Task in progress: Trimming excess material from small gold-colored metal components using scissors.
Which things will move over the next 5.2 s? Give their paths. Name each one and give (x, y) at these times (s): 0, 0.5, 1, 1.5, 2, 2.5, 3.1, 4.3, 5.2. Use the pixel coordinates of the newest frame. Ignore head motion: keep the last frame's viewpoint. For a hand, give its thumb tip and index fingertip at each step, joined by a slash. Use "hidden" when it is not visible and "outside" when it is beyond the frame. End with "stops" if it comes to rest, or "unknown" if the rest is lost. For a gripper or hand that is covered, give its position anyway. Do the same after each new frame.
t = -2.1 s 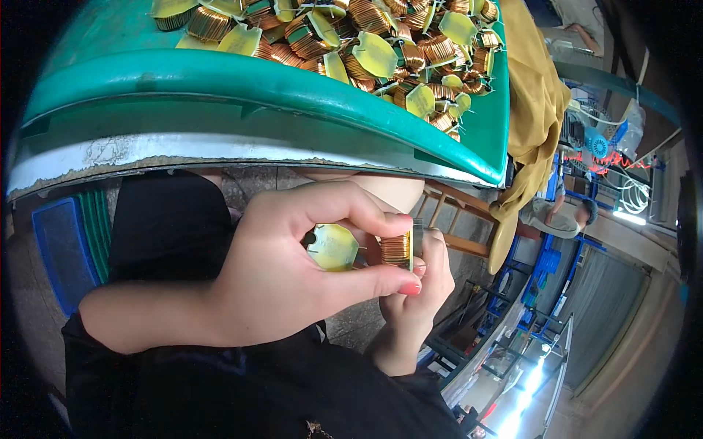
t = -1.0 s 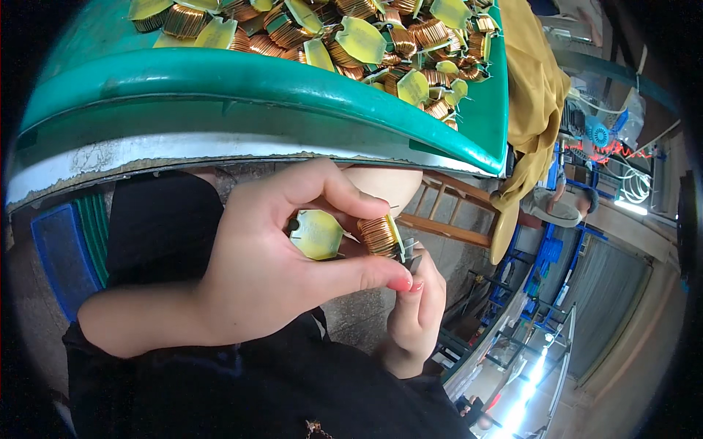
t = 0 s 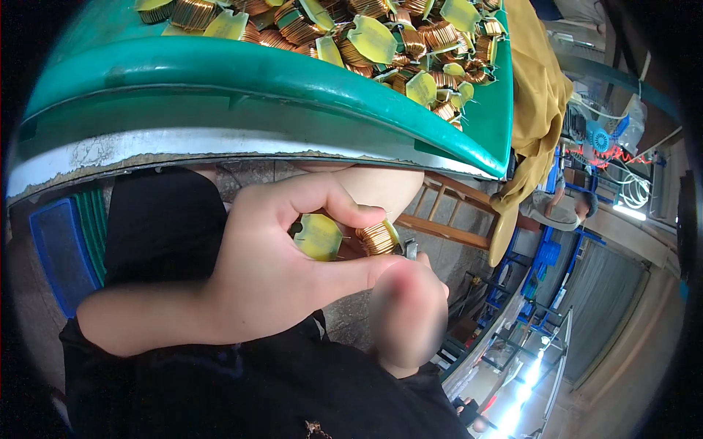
small metal pliers: (411, 250) (418, 260) (436, 292) (435, 308) (435, 262) hidden hidden (398, 266) (402, 210)
copper coil with yellow base: (378, 238) (387, 246) (397, 271) (403, 291) (408, 303) (411, 297) (410, 288) (392, 288) hidden
copper coil with yellow base: (319, 237) (321, 242) (323, 262) (328, 280) (336, 294) (343, 290) (339, 280) (323, 284) hidden
left hand: (380, 275)/(371, 230) (384, 283)/(379, 233) (385, 312)/(388, 256) (391, 330)/(394, 282) (399, 335)/(407, 286) (402, 331)/(407, 283) (393, 319)/(398, 275) (382, 317)/(393, 272) unknown
right hand: (391, 273)/(383, 262) (402, 279)/(385, 260) (413, 303)/(390, 270) (414, 313)/(392, 277) (399, 277)/(388, 254) (391, 284)/(392, 263) (373, 300)/(386, 276) (381, 275)/(379, 255) (403, 232)/(366, 215)

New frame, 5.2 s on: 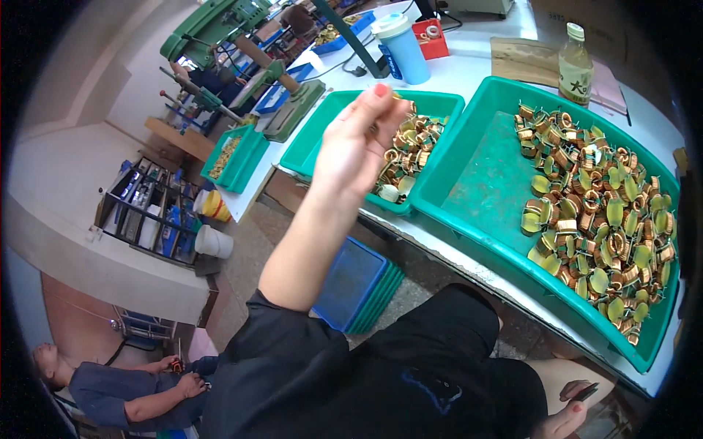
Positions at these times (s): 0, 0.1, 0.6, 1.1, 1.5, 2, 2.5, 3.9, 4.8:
small metal pliers: (583, 394) (584, 392) (581, 385) (572, 388) (564, 390) (560, 385) hidden (546, 380) (544, 383)
copper coil with yellow base: (393, 102) (367, 102) (377, 105) hidden hidden hidden hidden hidden hidden
copper coil with yellow base: (540, 184) (540, 184) (540, 184) (540, 184) (540, 184) (540, 184) (553, 207) (533, 364) (532, 371)
left hand: (377, 91)/(386, 90) (357, 87)/(363, 87) (394, 112)/(380, 101) (406, 122)/(396, 117) (508, 172)/(510, 159) (534, 192)/(536, 168) (537, 200)/(549, 179) (511, 388)/(544, 344) (514, 390)/(546, 359)
right hand: (575, 406)/(564, 391) (576, 405)/(564, 392) (578, 395)/(566, 387) (569, 398)/(562, 393) (559, 390)/(557, 387) (552, 387)/(553, 384) (554, 397)/(538, 397) (531, 387)/(543, 379) (532, 384)/(537, 380)

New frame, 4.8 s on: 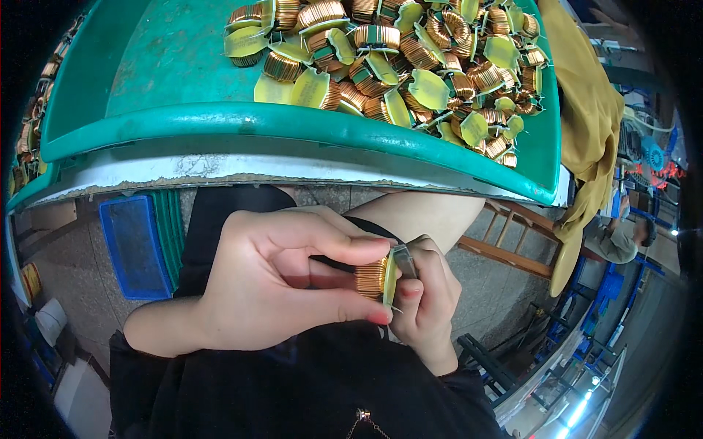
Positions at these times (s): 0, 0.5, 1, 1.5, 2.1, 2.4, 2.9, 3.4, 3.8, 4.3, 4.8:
small metal pliers: (403, 261) (406, 254) (443, 237) (415, 252) (410, 259) (410, 265) (408, 255) (397, 241) (396, 249) (395, 244) (390, 231)
copper coil with yellow base: (376, 278) (379, 268) (383, 258) (385, 256) (382, 264) (378, 272) (383, 258) (374, 241) (373, 254) (372, 245) (368, 233)
left hand: (367, 320)/(388, 255) (373, 316)/(387, 246) (374, 284)/(386, 217) (366, 248)/(396, 232) (372, 254)/(394, 241) (372, 259)/(391, 240) (370, 243)/(388, 227) (363, 229)/(387, 222) (358, 238)/(382, 231) (373, 264)/(381, 222) (373, 267)/(370, 215)
right hand: (386, 276)/(389, 258) (383, 265)/(396, 252) (418, 260)/(418, 244) (399, 266)/(405, 245) (392, 268)/(401, 248) (392, 275)/(400, 254) (394, 268)/(399, 248) (388, 261)/(396, 242) (380, 262)/(387, 243) (384, 267)/(389, 256) (383, 250)/(389, 242)

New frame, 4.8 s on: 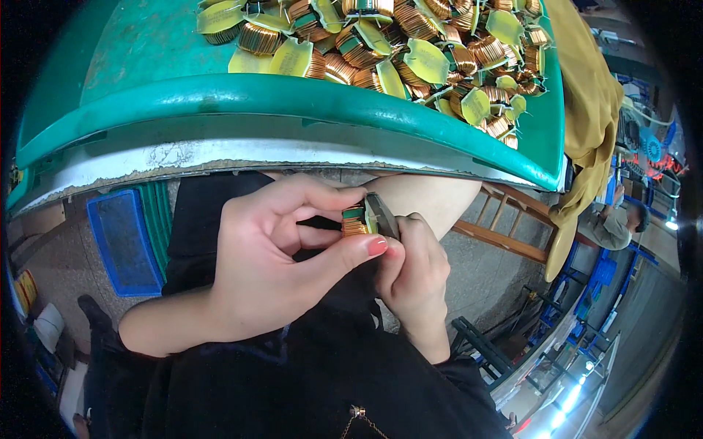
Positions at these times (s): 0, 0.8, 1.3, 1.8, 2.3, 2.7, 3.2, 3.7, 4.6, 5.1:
small metal pliers: (383, 217) (395, 222) (405, 212) (416, 236) (411, 240) (409, 250) (416, 256) (428, 240) (415, 239) (416, 253)
copper coil with yellow base: (359, 219) (369, 228) (375, 217) (383, 219) (379, 228) (378, 238) (386, 246) (379, 259) (383, 262) (376, 264)
left hand: (366, 257)/(362, 200) (370, 260)/(371, 204) (373, 252)/(376, 194) (376, 266)/(385, 195) (368, 268)/(382, 201) (367, 274)/(383, 212) (372, 278)/(389, 214) (364, 251)/(401, 236) (380, 255)/(395, 252) (384, 299)/(392, 211)
right hand: (376, 237)/(383, 228) (383, 240)/(392, 228) (389, 232)/(401, 222) (405, 247)/(409, 230) (394, 250)/(400, 227) (387, 257)/(401, 235) (393, 259)/(405, 243) (417, 257)/(415, 247) (409, 265)/(414, 261) (404, 269)/(409, 267)

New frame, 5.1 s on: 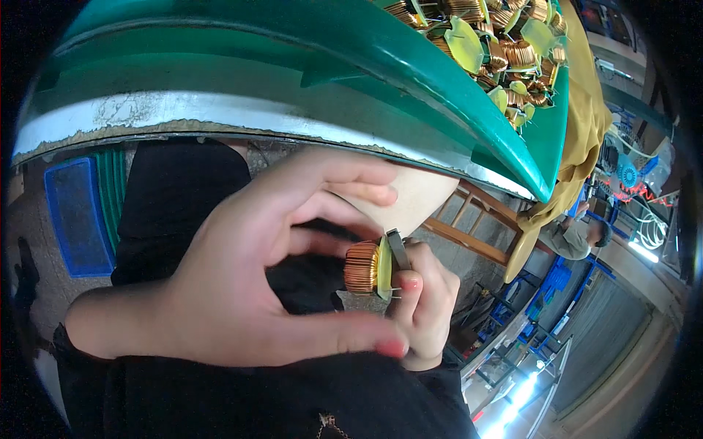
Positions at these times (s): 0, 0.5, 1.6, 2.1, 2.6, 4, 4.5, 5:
small metal pliers: (399, 251) hidden (399, 244) (443, 265) (414, 248) (403, 289) (405, 296) (415, 315)
copper coil with yellow base: (368, 268) (356, 273) (366, 266) (390, 286) (384, 277) (378, 266) (382, 281) (391, 304)
left hand: (376, 309)/(389, 206) (351, 325)/(379, 235) (360, 324)/(380, 245) (374, 326)/(391, 271) (372, 321)/(394, 263) (369, 337)/(387, 246) (365, 344)/(385, 268) (383, 338)/(392, 297)

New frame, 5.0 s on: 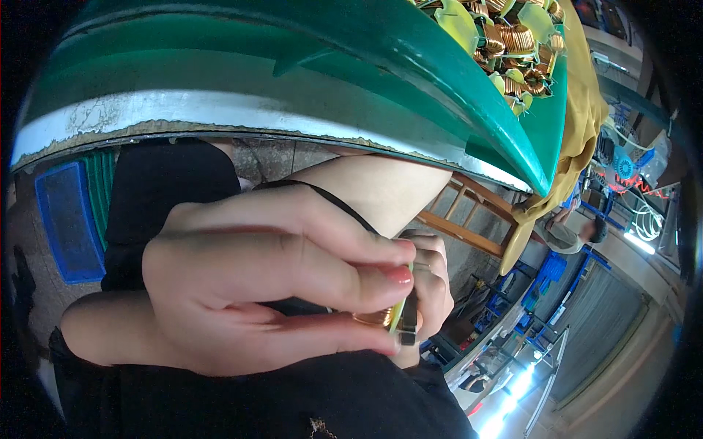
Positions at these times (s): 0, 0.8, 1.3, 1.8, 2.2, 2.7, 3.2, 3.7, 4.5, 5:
small metal pliers: (409, 318) (444, 285) (431, 284) (420, 316) (409, 342) (421, 321) (432, 301) (442, 281) (366, 227) (328, 202)
copper coil with yellow base: (382, 312) (402, 348) (402, 337) (393, 330) (394, 335) (410, 355) (412, 350) hidden hidden hidden
left hand: (375, 346)/(382, 306) (385, 362)/(399, 334) (380, 354)/(395, 326) (386, 352)/(395, 320) (380, 354)/(390, 321) (392, 363)/(415, 338) (394, 361)/(418, 334) unknown
right hand: (383, 330)/(388, 266) (409, 296)/(396, 257) (387, 281)/(390, 247) (400, 320)/(381, 262) (390, 317)/(381, 274) (384, 300)/(392, 277) (425, 344)/(394, 289) (457, 297)/(401, 267) (340, 242)/(341, 225) (326, 218)/(326, 202)

